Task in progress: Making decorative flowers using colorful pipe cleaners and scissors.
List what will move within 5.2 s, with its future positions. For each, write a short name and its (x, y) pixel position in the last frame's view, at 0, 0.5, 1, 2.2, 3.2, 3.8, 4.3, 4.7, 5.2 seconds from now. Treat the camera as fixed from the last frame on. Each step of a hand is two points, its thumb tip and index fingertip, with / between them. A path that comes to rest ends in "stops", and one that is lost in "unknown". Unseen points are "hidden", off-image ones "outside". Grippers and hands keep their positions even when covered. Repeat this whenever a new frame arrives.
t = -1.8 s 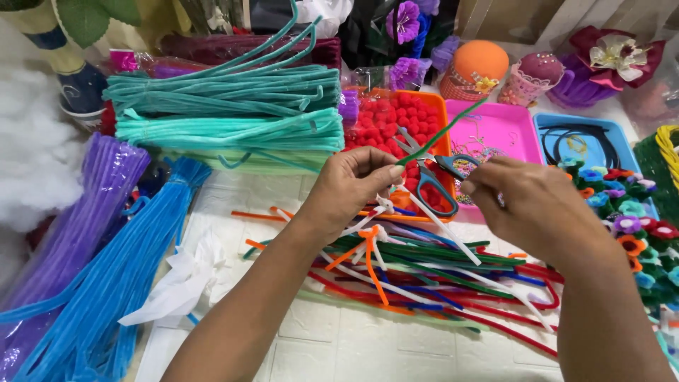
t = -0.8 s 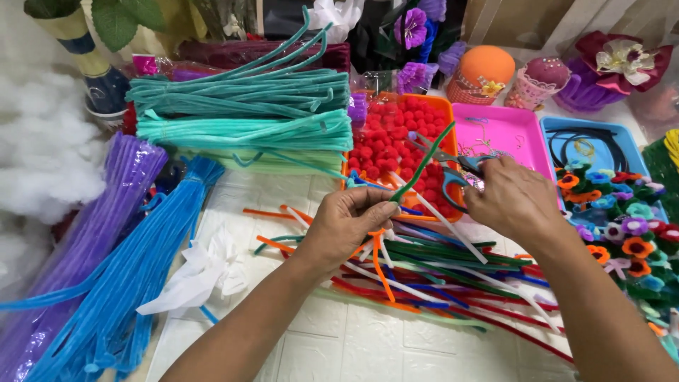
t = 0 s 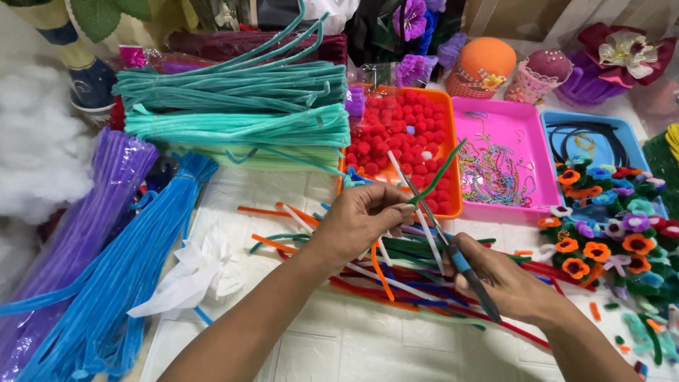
dark green pipe cleaner: (433, 184) (432, 194) (434, 210) (413, 206) (415, 212) (416, 230) (414, 224) (417, 226) (410, 208)
blue-handled scissors: (448, 246) (435, 245) (433, 245) (445, 175) stops
left hand: (412, 209)/(413, 208) (407, 226)/(413, 223) (408, 222)/(408, 223) (405, 207)/(409, 204) (421, 222)/(417, 189) (412, 230)/(417, 230) (407, 226)/(408, 229) (410, 228)/(412, 227) (404, 217)/(405, 212)
right hand: (454, 279)/(447, 269) (433, 277)/(443, 265) (429, 272)/(454, 267) (442, 200)/(476, 180) (424, 209)/(422, 209) (428, 226)/(425, 245) (424, 220)/(415, 230) (423, 217)/(415, 228) (420, 210)/(411, 214)

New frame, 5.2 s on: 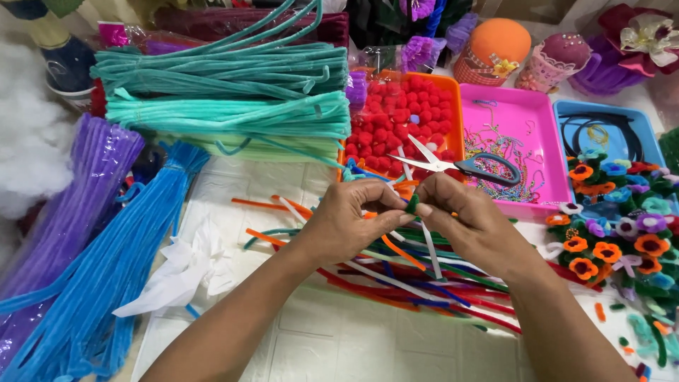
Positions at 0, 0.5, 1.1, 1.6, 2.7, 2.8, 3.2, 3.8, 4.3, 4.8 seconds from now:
left hand: (406, 216)/(408, 209) (404, 206)/(409, 210) (401, 203)/(404, 203) (400, 203)/(408, 201) (399, 199)/(409, 202) (400, 200)/(409, 201) (399, 201)/(410, 198) stops

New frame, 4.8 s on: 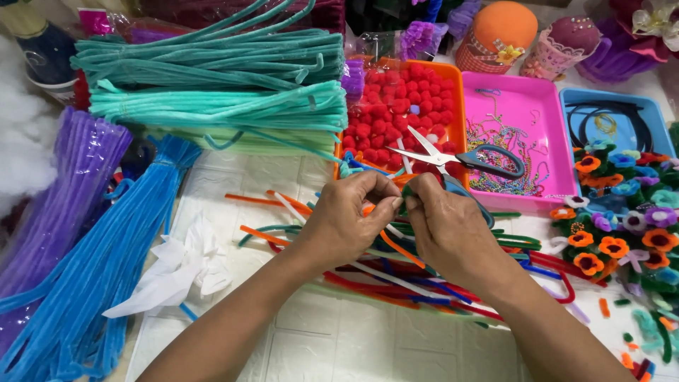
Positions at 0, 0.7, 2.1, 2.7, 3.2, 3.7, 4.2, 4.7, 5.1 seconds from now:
dark green pipe cleaner: (406, 193) (410, 200) (410, 196) (407, 201) (413, 225) (414, 226) (413, 203) (404, 184) (403, 179)
left hand: (396, 202)/(399, 199) (402, 204)/(408, 204) (408, 203)/(407, 199) (406, 220)/(404, 203) (406, 237)/(403, 232) (404, 231)/(405, 227) (411, 210)/(407, 205) (411, 202)/(408, 193) (415, 194)/(413, 189)
right hand: (413, 202)/(409, 201) (418, 204)/(410, 205) (418, 203)/(409, 206) (439, 189)/(425, 191) (424, 226)/(420, 238) (425, 217)/(413, 240) (426, 196)/(418, 212) (407, 205)/(390, 210) (409, 197)/(393, 206)

